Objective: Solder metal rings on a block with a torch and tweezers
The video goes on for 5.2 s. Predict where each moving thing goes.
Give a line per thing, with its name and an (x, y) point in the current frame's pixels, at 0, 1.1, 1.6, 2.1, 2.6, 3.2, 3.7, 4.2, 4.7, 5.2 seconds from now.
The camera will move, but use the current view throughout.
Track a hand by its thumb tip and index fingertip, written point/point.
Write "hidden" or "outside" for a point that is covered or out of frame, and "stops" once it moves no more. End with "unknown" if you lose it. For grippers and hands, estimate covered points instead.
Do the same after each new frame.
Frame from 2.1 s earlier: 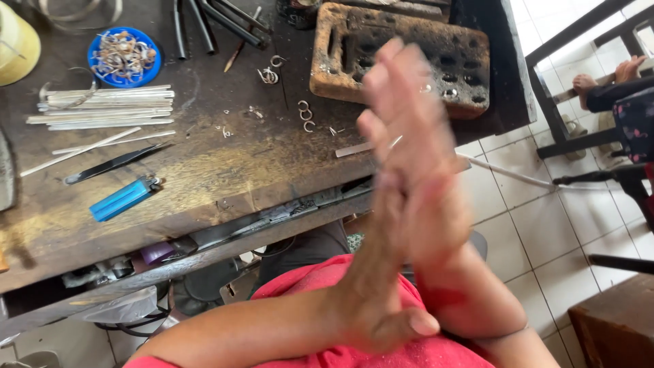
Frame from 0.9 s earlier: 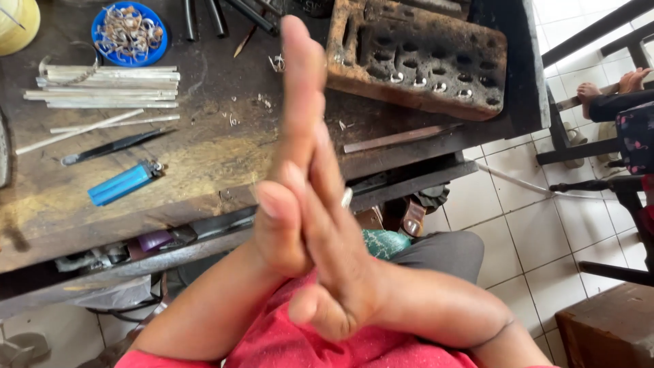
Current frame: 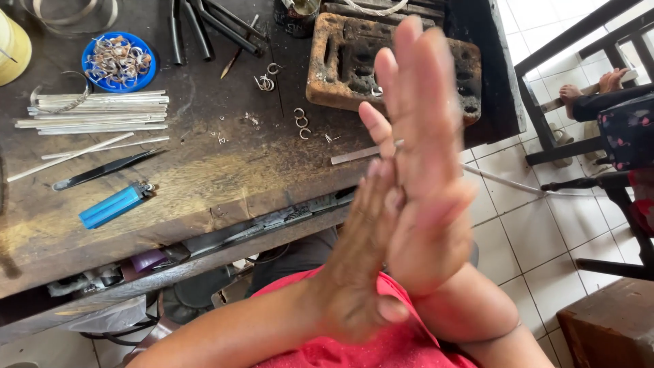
curved-neck gas torch: hidden hidden hidden hidden hidden (465, 175) (535, 234) (544, 242) (554, 250) (547, 229)
left hand: (385, 310)/(379, 179) outside/(411, 249) (256, 174)/(268, 159) (273, 189)/(273, 180) (280, 183)/(278, 173) (277, 200)/(279, 194) (305, 203)/(304, 196) (320, 217)/(317, 203) (318, 222)/(315, 212) (147, 228)/(129, 214)
right hand: (455, 230)/(417, 64) (503, 215)/(486, 75) (489, 243)/(471, 242) (436, 182)/(434, 179) (423, 186)/(421, 188) (422, 216)/(420, 217) (477, 232)/(492, 224) (598, 301)/(577, 286) (544, 252)/(521, 268) (502, 246)/(518, 230)

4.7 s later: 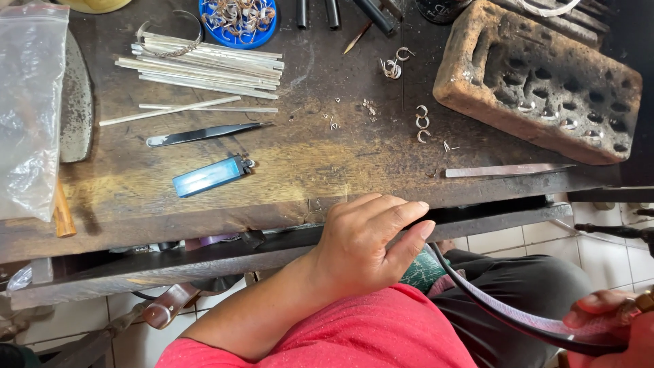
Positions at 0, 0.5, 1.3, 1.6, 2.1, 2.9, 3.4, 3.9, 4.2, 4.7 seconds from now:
blue lighter: (211, 176) (211, 176) (260, 194) (281, 174) (302, 155) (365, 174) (488, 203) (528, 244) (511, 233) (521, 138)
curved-neck gas torch: (644, 302) outside (597, 266) (598, 271) (595, 267) (607, 213) (555, 203) (578, 190) (561, 189) (558, 206)
left hand: (428, 224)/(424, 211) (228, 189)/(213, 170) (251, 211)/(248, 185) (274, 192)/(268, 174) (291, 171)/(293, 132) (369, 181)/(372, 162) (506, 225)/(502, 209) (541, 267)/(538, 264) (539, 256)/(522, 254) (497, 81)/(527, 139)
right hand: (630, 301)/(596, 311) (607, 289)/(631, 276) (556, 260)/(567, 254) (553, 264)/(555, 250) (545, 268)/(552, 252) (526, 268)/(526, 249) (501, 263)/(488, 254) (531, 283)/(509, 270) (513, 266)/(497, 257) (490, 261)/(485, 248)

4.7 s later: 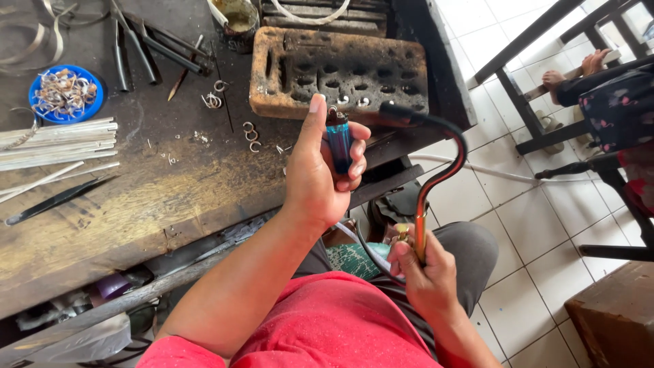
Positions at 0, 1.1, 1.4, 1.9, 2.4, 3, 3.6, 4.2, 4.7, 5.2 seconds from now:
blue lighter: (339, 141) (185, 205) (140, 214) (128, 222) stops
curved-neck gas torch: (439, 178) (497, 171) (490, 149) (486, 163) (457, 177) (444, 172) (454, 171) (462, 172) (465, 176) (467, 174)
long silver tweezers: (333, 168) (333, 168) (333, 168) (338, 175) (345, 179) (276, 199) (252, 203) (197, 203) (240, 160) (279, 207)
left hand: (314, 100)/(364, 136) (219, 213)/(218, 187) (131, 239)/(132, 200) (304, 213)/(300, 192) (313, 198)/(303, 206) (261, 216)/(258, 217) (281, 204)/(277, 193) (236, 208)/(232, 197) (267, 173)/(268, 172) (271, 194)/(274, 196)
right hand: (400, 244)/(397, 233) (441, 231)/(445, 207) (448, 214)/(446, 199) (438, 222)/(440, 218) (437, 238)/(441, 245) stops

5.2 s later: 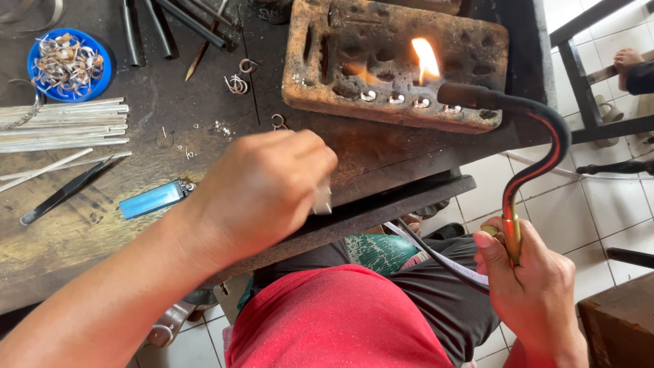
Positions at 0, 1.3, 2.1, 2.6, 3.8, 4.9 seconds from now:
curved-neck gas torch: (542, 167) (551, 164) (539, 156) (545, 162) (538, 152) (533, 157)
long silver tweezers: (322, 194) (331, 41) (268, 55) (306, 45) (268, 120) (293, 198)
left hand: (310, 173)/(314, 177) (352, 64)/(353, 73) (320, 63)/(320, 61) (339, 65)/(342, 63) (307, 110)/(305, 110) (308, 184)/(302, 185)

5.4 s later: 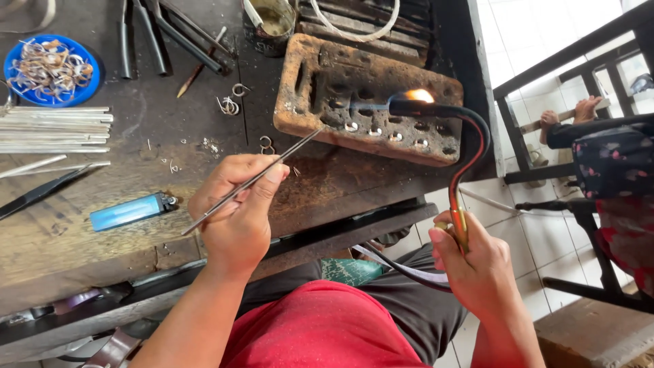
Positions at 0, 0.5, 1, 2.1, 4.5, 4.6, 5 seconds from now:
curved-neck gas torch: (475, 156) (478, 166) (478, 169) (489, 176) (509, 177) (510, 179) (500, 172)
long silver tweezers: (252, 181) (280, 166) (284, 161) (275, 160) hidden hidden (219, 16)
left hand: (277, 166)/(274, 164) (304, 153)/(302, 148) (306, 148)/(308, 146) (301, 150)/(298, 148) unknown
right hand: (437, 229)/(437, 227) (445, 230)/(445, 233) (442, 229)/(444, 240) (444, 231)/(443, 243) (455, 233)/(451, 243) (456, 234)/(452, 245) (450, 232)/(446, 244)

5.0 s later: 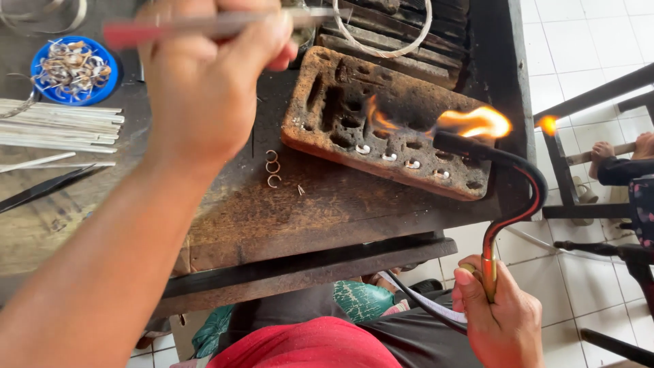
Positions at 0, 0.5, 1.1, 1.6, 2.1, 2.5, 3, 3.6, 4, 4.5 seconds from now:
curved-neck gas torch: (528, 212) (494, 186) (486, 183) (487, 182) (485, 181) (486, 180) (486, 181) (490, 183) stops
long silver tweezers: (225, 25) (224, 149) stops
left hand: (282, 22)/(268, 56) (256, 136)/(253, 144) (258, 134)/(255, 138) stops
right hand: (464, 270)/(458, 282) (447, 257)/(447, 261) (438, 252)/(440, 258) (437, 250)/(438, 260) (437, 251)/(438, 258) (438, 250)/(439, 255) (436, 250)/(438, 258) stops

